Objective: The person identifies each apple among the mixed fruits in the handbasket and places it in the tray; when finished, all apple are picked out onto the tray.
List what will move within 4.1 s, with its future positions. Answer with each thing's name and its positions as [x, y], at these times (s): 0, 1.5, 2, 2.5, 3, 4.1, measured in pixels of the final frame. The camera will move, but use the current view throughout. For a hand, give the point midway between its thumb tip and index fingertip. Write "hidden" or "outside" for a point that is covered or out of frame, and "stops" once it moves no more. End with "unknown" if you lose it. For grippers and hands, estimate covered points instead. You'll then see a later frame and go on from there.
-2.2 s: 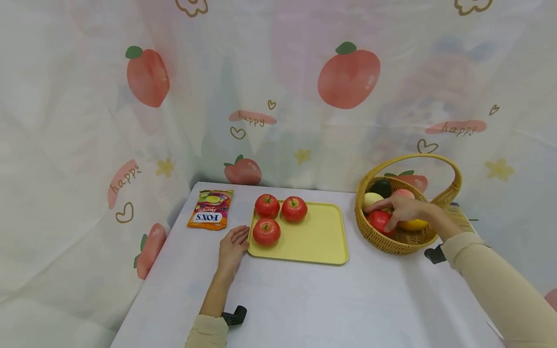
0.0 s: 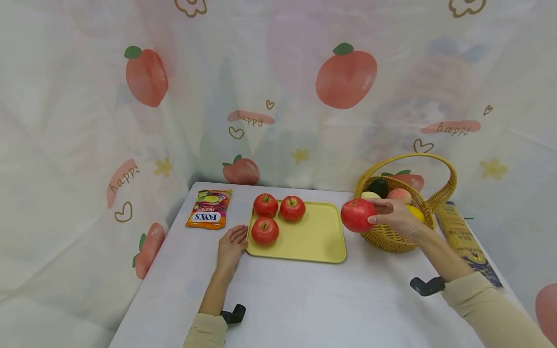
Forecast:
red apple: [358, 216] [341, 211] [328, 213] [320, 215] [308, 221] [298, 230]
right hand: [372, 210] [350, 201] [337, 206] [325, 210] [314, 216] [305, 226]

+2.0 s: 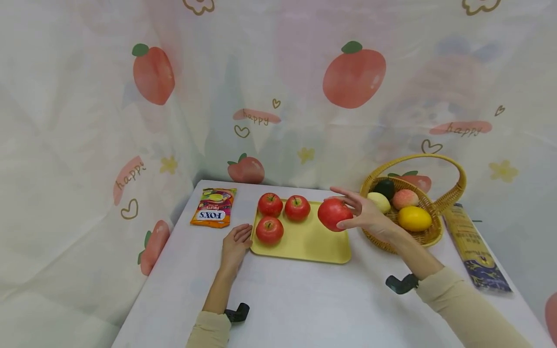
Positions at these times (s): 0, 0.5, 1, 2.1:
red apple: [334, 214] [325, 215] [313, 221] [303, 231]
right hand: [343, 206] [331, 210] [319, 216] [310, 226]

